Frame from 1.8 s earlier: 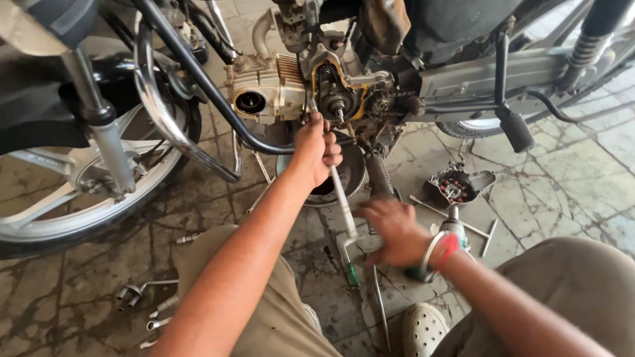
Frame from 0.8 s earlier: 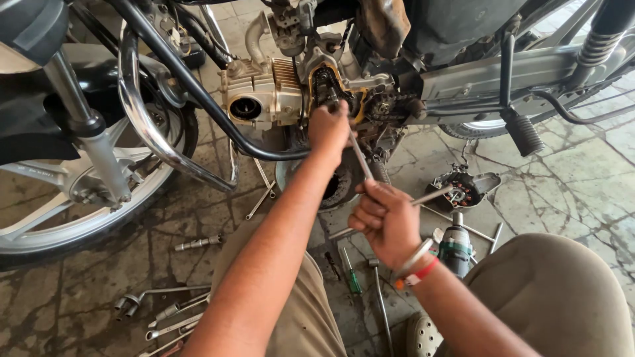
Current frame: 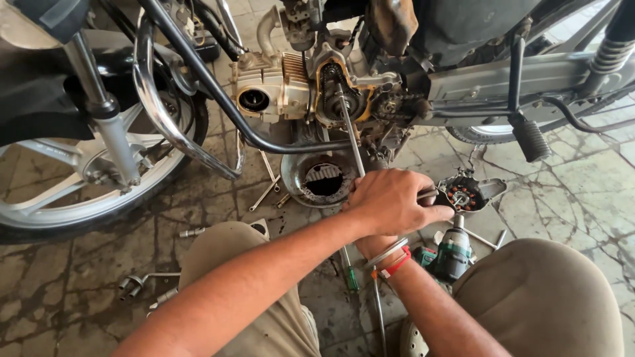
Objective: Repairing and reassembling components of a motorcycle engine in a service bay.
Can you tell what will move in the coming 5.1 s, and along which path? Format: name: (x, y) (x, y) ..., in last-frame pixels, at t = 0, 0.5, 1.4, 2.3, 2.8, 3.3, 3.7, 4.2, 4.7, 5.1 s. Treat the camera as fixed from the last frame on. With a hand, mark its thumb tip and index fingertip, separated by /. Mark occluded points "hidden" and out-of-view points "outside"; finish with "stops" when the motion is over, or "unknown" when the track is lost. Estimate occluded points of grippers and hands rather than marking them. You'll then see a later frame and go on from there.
long T-handle socket wrench: (357, 157) (355, 151) (368, 146) (362, 156) (362, 159) (371, 157) (357, 163) (357, 161) (354, 157) (366, 155)
left hand: (449, 217)/(418, 205) (446, 199)/(426, 201) (366, 134)/(362, 150) (359, 122)/(366, 130) (363, 109)/(361, 114) (358, 101)/(355, 107) (343, 99)/(342, 111) (341, 96)/(348, 104) (349, 88)/(348, 100) (345, 79)/(342, 84)
right hand: (363, 201)/(357, 184) (357, 192)/(356, 178) (382, 195)/(391, 176) (377, 243)/(393, 194) (385, 240)/(425, 186) (397, 211)/(360, 208) (388, 221)/(381, 195) (356, 162)/(342, 176) (348, 161)/(350, 171) (365, 161)/(362, 161)

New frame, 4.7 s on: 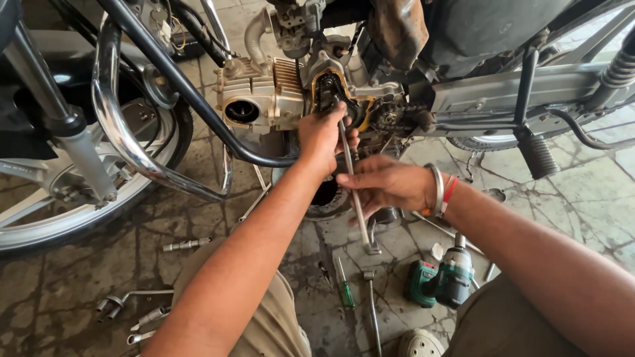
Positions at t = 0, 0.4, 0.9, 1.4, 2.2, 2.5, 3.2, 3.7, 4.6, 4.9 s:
long T-handle socket wrench: (352, 178) (365, 178) (374, 189) outside outside outside (631, 345) (556, 307) hidden hidden
small metal bolt: hidden hidden hidden (565, 220) (622, 345) outside hidden hidden hidden hidden
left hand: (346, 102)/(344, 114) (342, 91)/(338, 97) (341, 103)/(336, 115) (542, 200)/(536, 201) outside (626, 348)/(621, 353) (604, 340)/(576, 352) (593, 299)/(576, 306) (336, 138)/(336, 144) (326, 116)/(319, 122)
right hand: (346, 186)/(348, 196) (364, 186)/(361, 184) (366, 207)/(367, 206) (614, 252)/(607, 220) (634, 351)/outside outside/(627, 356) (592, 350)/(592, 349) (553, 296)/(549, 301) unknown

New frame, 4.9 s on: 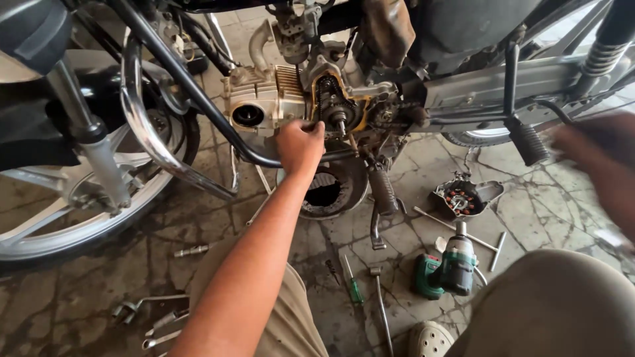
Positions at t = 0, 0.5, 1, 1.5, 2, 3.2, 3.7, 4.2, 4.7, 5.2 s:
green-handled screwdriver: (352, 281) (352, 281) (352, 281) (352, 281) (352, 281) (352, 281) (352, 281) (350, 274) (365, 149) (366, 114)
left hand: (323, 121)/(317, 127) (326, 112)/(319, 116) (321, 109)/(316, 115) (318, 107)/(315, 116) (315, 106)/(312, 118) (303, 108)/(303, 121) (302, 110)/(299, 122) (312, 112)/(306, 127) (324, 114)/(319, 130) (324, 112)/(319, 127)
right hand: (549, 170)/(546, 157) (347, 114)/(353, 107) (346, 115)/(352, 105) (343, 110)/(350, 104) (346, 110)/(350, 103) (342, 110)/(353, 106) (317, 166)/(324, 166) (352, 285)/(359, 276) (366, 157)/(372, 151) (369, 121)/(374, 114)

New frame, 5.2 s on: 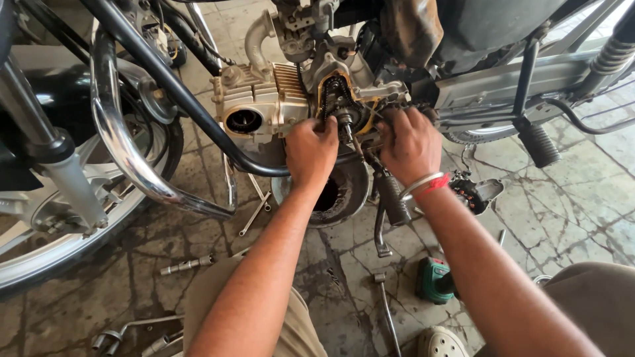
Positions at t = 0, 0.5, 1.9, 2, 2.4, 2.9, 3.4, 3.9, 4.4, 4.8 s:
green-handled screwdriver: (381, 118) (389, 96) (457, 91) (461, 92) (544, 178) (518, 167) (496, 157) (476, 147) (351, 135) (352, 117)
small metal retainer piece: hidden hidden hidden (370, 127) (468, 153) hidden hidden hidden hidden hidden
left hand: (333, 116)/(327, 131) (352, 119)/(345, 121) (361, 126)/(353, 138) (374, 140)/(369, 149) (479, 170)/(469, 169) (430, 189)/(421, 192) (396, 169)/(389, 175) (331, 136)/(330, 142) (328, 121)/(330, 128) (339, 119)/(341, 125)
right hand: (384, 125)/(389, 117) (403, 106)/(391, 94) (469, 100)/(465, 98) (465, 103)/(466, 101) (499, 188)/(489, 188) (580, 316)/(576, 322) (575, 321)/(569, 322) (471, 162)/(470, 152) (344, 143)/(343, 138) (355, 123)/(350, 118)

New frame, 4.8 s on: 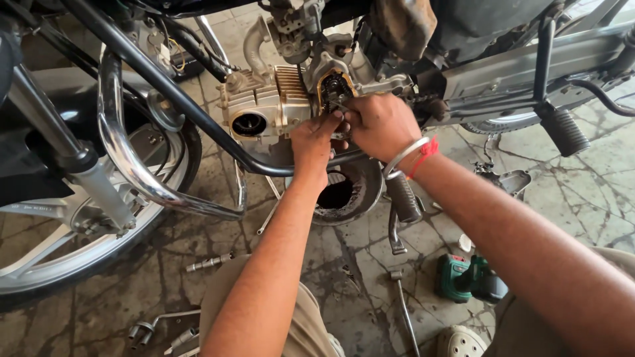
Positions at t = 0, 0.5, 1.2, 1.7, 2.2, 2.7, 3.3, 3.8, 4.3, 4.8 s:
green-handled screwdriver: (346, 110) (340, 94) (359, 107) (391, 90) (496, 122) outside (582, 341) hidden hidden hidden
small dark metal engine part: hidden hidden hidden (351, 134) (448, 151) hidden hidden hidden hidden hidden
left hand: (338, 113)/(342, 118) (333, 112)/(319, 117) (332, 122)/(322, 122) (365, 133)/(356, 130) (461, 160)/(444, 146) (445, 167)/(427, 165) (418, 157)/(401, 159) (352, 130)/(344, 134) (338, 128)/(342, 135) (324, 127)/(323, 132)
right hand: (352, 116)/(348, 111) (346, 99)/(365, 93) (362, 114)/(383, 107) (384, 104)/(404, 105) (472, 136)/(465, 139) outside (575, 339)/(570, 345) (542, 333)/(546, 321) (403, 143)/(413, 139) (341, 115)/(363, 118)

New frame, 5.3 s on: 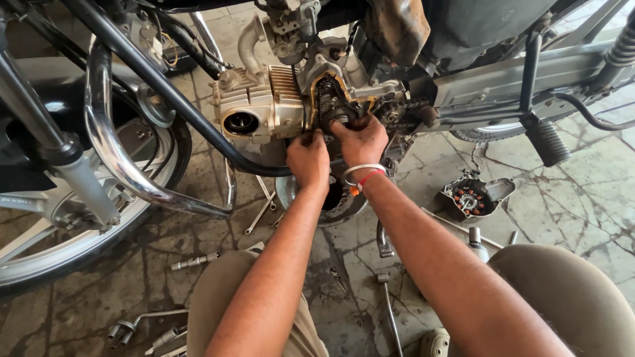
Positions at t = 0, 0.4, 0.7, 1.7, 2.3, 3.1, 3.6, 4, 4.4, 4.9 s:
dirty brown rag: (399, 31) (399, 31) (399, 31) (399, 31) (399, 31) (399, 31) (399, 31) (399, 31) (399, 31) (407, 19)
left hand: (318, 128)/(315, 133) (323, 127)/(315, 128) (322, 128)/(315, 128) (323, 101)/(309, 98) (326, 96)/(318, 95) (326, 93)/(317, 97) (324, 93)/(316, 97) (318, 103)/(309, 105) (312, 110)/(304, 116) (386, 91)/(378, 67)
right hand: (335, 121)/(349, 124) (336, 122)/(351, 128) (336, 122)/(353, 130) (337, 123)/(352, 128) (336, 121)/(353, 128) (339, 122)/(353, 128) (338, 124)/(355, 128) (337, 122)/(358, 129) (378, 73)/(413, 76) (426, 22)/(450, 19)

